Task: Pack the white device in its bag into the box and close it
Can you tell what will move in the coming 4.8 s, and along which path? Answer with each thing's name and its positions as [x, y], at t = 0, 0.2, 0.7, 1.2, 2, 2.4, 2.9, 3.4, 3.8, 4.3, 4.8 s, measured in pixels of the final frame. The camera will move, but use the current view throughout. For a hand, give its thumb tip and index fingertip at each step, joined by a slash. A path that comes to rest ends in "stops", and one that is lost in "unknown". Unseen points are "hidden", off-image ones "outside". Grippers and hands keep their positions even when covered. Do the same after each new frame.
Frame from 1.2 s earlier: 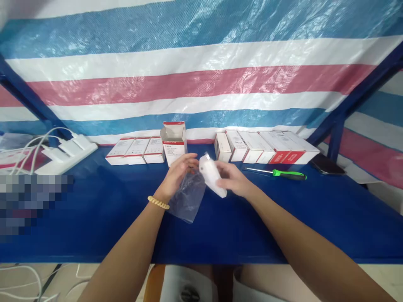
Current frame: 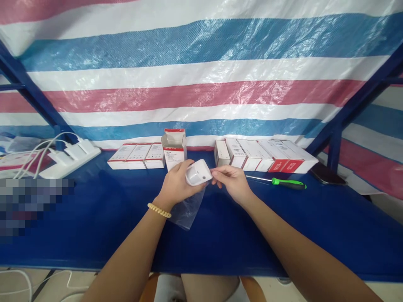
white plastic device: [198, 173] [203, 171] [228, 167] [235, 164] [236, 194] [248, 196] [229, 190] [221, 170] [214, 173] stops
clear plastic bag: [188, 210] [188, 210] [193, 201] [203, 176] [203, 172] [207, 180] [205, 172] [205, 149] [212, 157] [215, 170] [213, 175]
left hand: [203, 184]/[195, 163] [206, 184]/[196, 161] [177, 233]/[184, 213] [203, 180]/[201, 185] [216, 179]/[218, 175] [215, 176]/[216, 171] [215, 173]/[213, 170] [211, 159]/[213, 164] [215, 179]/[211, 170] [221, 183]/[214, 163] [212, 181]/[214, 168]
right hand: [212, 171]/[211, 172] [203, 183]/[201, 170] [236, 155]/[224, 157] [242, 160]/[227, 159] [229, 191]/[222, 173] [241, 194]/[226, 176] [220, 188]/[216, 180] [219, 175]/[221, 155] [213, 188]/[210, 165] [216, 194]/[209, 174] [211, 185]/[212, 165]

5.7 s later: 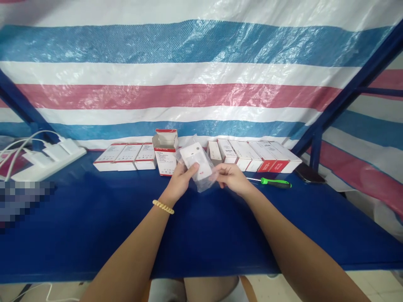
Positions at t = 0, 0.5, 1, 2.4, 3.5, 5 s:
white plastic device: [196, 161] [195, 162] [197, 174] [204, 176] [223, 160] [220, 159]
clear plastic bag: [198, 164] [198, 167] [197, 174] [204, 176] [222, 161] [222, 160]
red and white cardboard box: [166, 154] [166, 154] [166, 154] [166, 154] [166, 151] [196, 169]
left hand: [198, 162]/[197, 152] [197, 158]/[197, 155] [197, 163]/[203, 170] [202, 172]/[199, 177] [183, 160]/[151, 150] [195, 176]/[201, 159]
right hand: [210, 176]/[212, 176] [215, 182]/[208, 156] [206, 178]/[199, 178] [206, 176]/[210, 176] [222, 159]/[224, 154] [219, 163]/[230, 153]

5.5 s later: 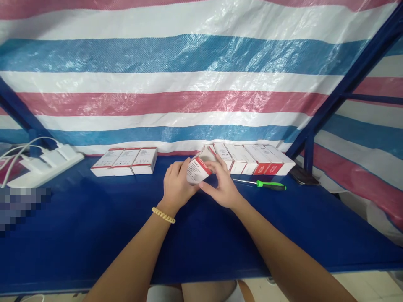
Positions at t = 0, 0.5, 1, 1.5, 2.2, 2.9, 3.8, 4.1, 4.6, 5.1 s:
red and white cardboard box: [197, 170] [205, 167] [202, 179] [203, 186] [202, 184] [202, 183] [185, 178] [184, 173] [181, 171] [165, 163]
left hand: [200, 178]/[189, 159] [207, 180]/[192, 162] [211, 185]/[193, 161] [210, 182]/[198, 164] [205, 185]/[199, 170] [203, 185]/[195, 171] [185, 173]/[181, 166] [194, 184]/[195, 173] [191, 181]/[192, 174] [173, 172]/[175, 166]
right hand: [198, 184]/[200, 164] [206, 175]/[211, 158] [203, 174]/[205, 163] [212, 169]/[216, 171] [211, 171]/[211, 171] [207, 172]/[209, 172] [187, 198]/[187, 173] [197, 189]/[193, 174] [307, 193]/[314, 192] [291, 181]/[303, 179]

